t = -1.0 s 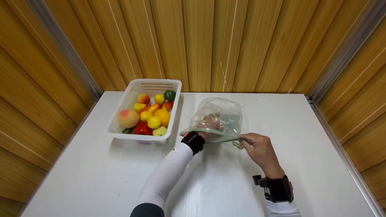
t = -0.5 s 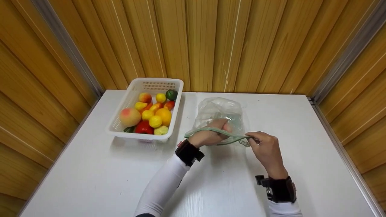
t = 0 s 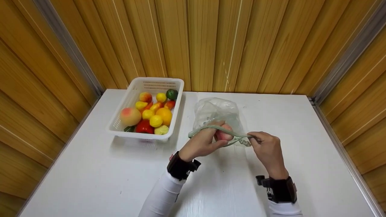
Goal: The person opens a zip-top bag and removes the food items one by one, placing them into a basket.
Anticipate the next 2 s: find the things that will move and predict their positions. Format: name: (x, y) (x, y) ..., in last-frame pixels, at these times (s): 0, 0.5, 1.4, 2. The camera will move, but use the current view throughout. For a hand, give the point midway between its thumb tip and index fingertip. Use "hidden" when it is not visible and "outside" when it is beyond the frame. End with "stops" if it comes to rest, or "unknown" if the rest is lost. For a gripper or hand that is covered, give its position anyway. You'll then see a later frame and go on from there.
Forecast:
pink peach: (224, 133) (223, 138) (206, 130) (173, 100)
clear zip-top bag with green seal: (218, 119) (223, 117) stops
left hand: (232, 140) (228, 140) (211, 132) (182, 103)

